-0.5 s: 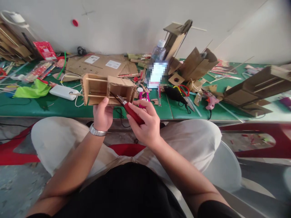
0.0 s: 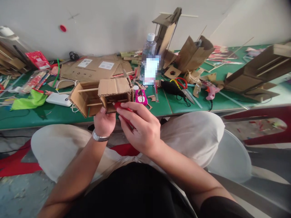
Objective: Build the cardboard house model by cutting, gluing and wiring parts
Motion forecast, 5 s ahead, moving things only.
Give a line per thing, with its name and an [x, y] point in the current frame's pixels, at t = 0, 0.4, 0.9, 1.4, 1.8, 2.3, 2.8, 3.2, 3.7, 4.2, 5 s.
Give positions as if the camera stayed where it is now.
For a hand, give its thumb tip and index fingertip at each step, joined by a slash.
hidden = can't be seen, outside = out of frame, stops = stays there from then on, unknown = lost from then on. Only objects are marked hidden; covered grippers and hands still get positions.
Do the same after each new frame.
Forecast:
small cardboard house model: [102, 97] [101, 98] [104, 97] [99, 94] [110, 103] [113, 95] [118, 97] [117, 95] [118, 96] [120, 97] [121, 98]
red utility knife: [123, 109] [122, 111] [124, 114] [131, 108] [149, 93] [132, 107] [130, 103] [130, 102] [141, 99] [138, 96] [142, 95]
left hand: [105, 106]/[108, 103] [103, 107]/[111, 103] [104, 107]/[111, 104] [104, 101]/[101, 95] [103, 94]/[99, 93] [110, 92]/[103, 91] [115, 110]/[109, 98] [112, 104]/[103, 92] [116, 110]/[106, 90] [122, 111]/[114, 95] [124, 113]/[115, 95]
right hand: [123, 115]/[113, 112] [123, 116]/[114, 111] [121, 115]/[116, 109] [127, 112]/[129, 107] [147, 93]/[151, 84] [126, 107]/[122, 100] [123, 104]/[122, 102] [123, 103]/[121, 101] [137, 96]/[136, 90] [138, 91]/[143, 90] [136, 91]/[143, 91]

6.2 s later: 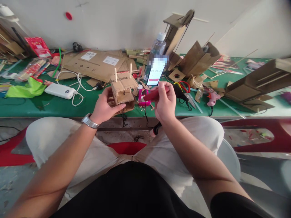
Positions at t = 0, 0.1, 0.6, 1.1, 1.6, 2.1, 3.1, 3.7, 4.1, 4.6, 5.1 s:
small cardboard house model: [122, 91] [124, 93] [128, 95] [128, 95] [128, 94] [122, 91] [114, 90] [107, 84] [111, 83] [119, 88] [115, 70]
red utility knife: [152, 96] [157, 106] [140, 112] [144, 108] [141, 111] [166, 103] [210, 88] [221, 85] [209, 77] [144, 96] [173, 75]
thin black cord: [124, 119] [124, 119] [124, 119] [124, 119] [124, 119] [137, 88] [217, 62] [184, 72] [160, 79] [127, 89] hidden
left hand: [126, 106]/[118, 90] [126, 107]/[119, 90] [131, 110]/[122, 91] [131, 109]/[121, 93] [131, 111]/[122, 93] [124, 105]/[116, 89] [117, 98]/[109, 84] [110, 92]/[100, 78] [116, 95]/[107, 80] [121, 100]/[112, 80] [117, 85]/[111, 65]
right hand: [161, 82]/[159, 87] [157, 83]/[155, 88] [139, 113]/[125, 101] [141, 111]/[128, 96] [140, 112]/[126, 103] [149, 104]/[138, 91] [225, 73]/[246, 49] [235, 79]/[266, 55] [200, 64]/[205, 51] [131, 94]/[137, 99] [156, 38]/[157, 59]

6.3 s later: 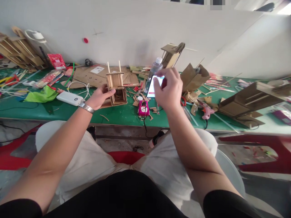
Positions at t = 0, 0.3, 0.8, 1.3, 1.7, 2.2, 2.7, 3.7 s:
small cardboard house model: [116, 90] [118, 92] [120, 94] [118, 92] [119, 92] [123, 96] [122, 96] [124, 97]
red utility knife: [164, 84] hidden hidden hidden [140, 111] [147, 108] [155, 105] [179, 97]
thin black cord: [127, 91] [125, 94] [127, 95] [128, 96] [128, 96] [129, 96] [142, 101] [162, 75]
left hand: [116, 91]/[115, 87] [118, 93]/[117, 91] [121, 97]/[117, 92] [120, 96]/[114, 88] [121, 98]/[115, 88] [123, 103]/[120, 90] [122, 101]/[118, 91] [123, 105]/[120, 91]
right hand: [152, 79]/[150, 79] [124, 106]/[121, 106] [124, 110]/[123, 113] [127, 111]/[123, 111] [134, 99]/[125, 100] [131, 98]/[135, 103] [140, 90]/[145, 97] [176, 69]/[176, 79]

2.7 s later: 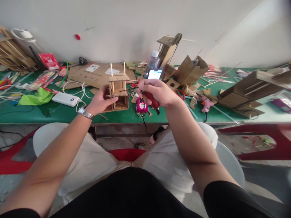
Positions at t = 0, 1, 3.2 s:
red utility knife: [152, 101] [176, 90] [152, 120]
thin black cord: [139, 97] [157, 68] [127, 110]
left hand: [119, 98]/[115, 88] [120, 103]/[116, 88] [106, 103]/[102, 110]
right hand: [136, 86]/[141, 93] [172, 59]/[172, 71] [135, 113]/[130, 111]

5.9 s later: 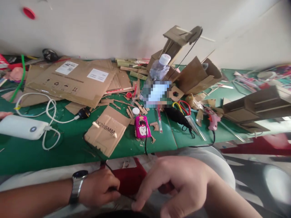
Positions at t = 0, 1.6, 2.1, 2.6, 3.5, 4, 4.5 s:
thin black cord: [128, 197] [158, 147] [154, 149] [119, 213] [103, 198] [113, 182] [117, 173]
right hand: outside/[134, 209] [187, 147]/[163, 145] [180, 153]/[155, 149] [151, 205]/[132, 176] outside [149, 173]/[146, 170] [143, 149]/[145, 144]

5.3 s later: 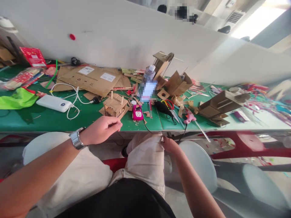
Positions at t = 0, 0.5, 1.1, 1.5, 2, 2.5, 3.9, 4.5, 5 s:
red utility knife: hidden [174, 108] [131, 61] [126, 66] [123, 74] [122, 79] [121, 79] [120, 81] [119, 82]
thin black cord: [121, 134] [109, 133] [110, 104] [111, 103] [106, 105] [111, 105] stops
left hand: [123, 123]/[117, 131] [111, 111]/[106, 117] [120, 125]/[119, 125] [121, 128]/[118, 130] [120, 100]/[113, 108] [122, 101]/[117, 111] [122, 101]/[121, 109] stops
right hand: [162, 141]/[161, 138] [178, 88]/[182, 88] [133, 37]/[133, 45] [126, 45]/[127, 52] [121, 41]/[124, 62] [120, 56]/[124, 71] [117, 53]/[122, 72] [113, 61]/[123, 73] [110, 68]/[120, 77]

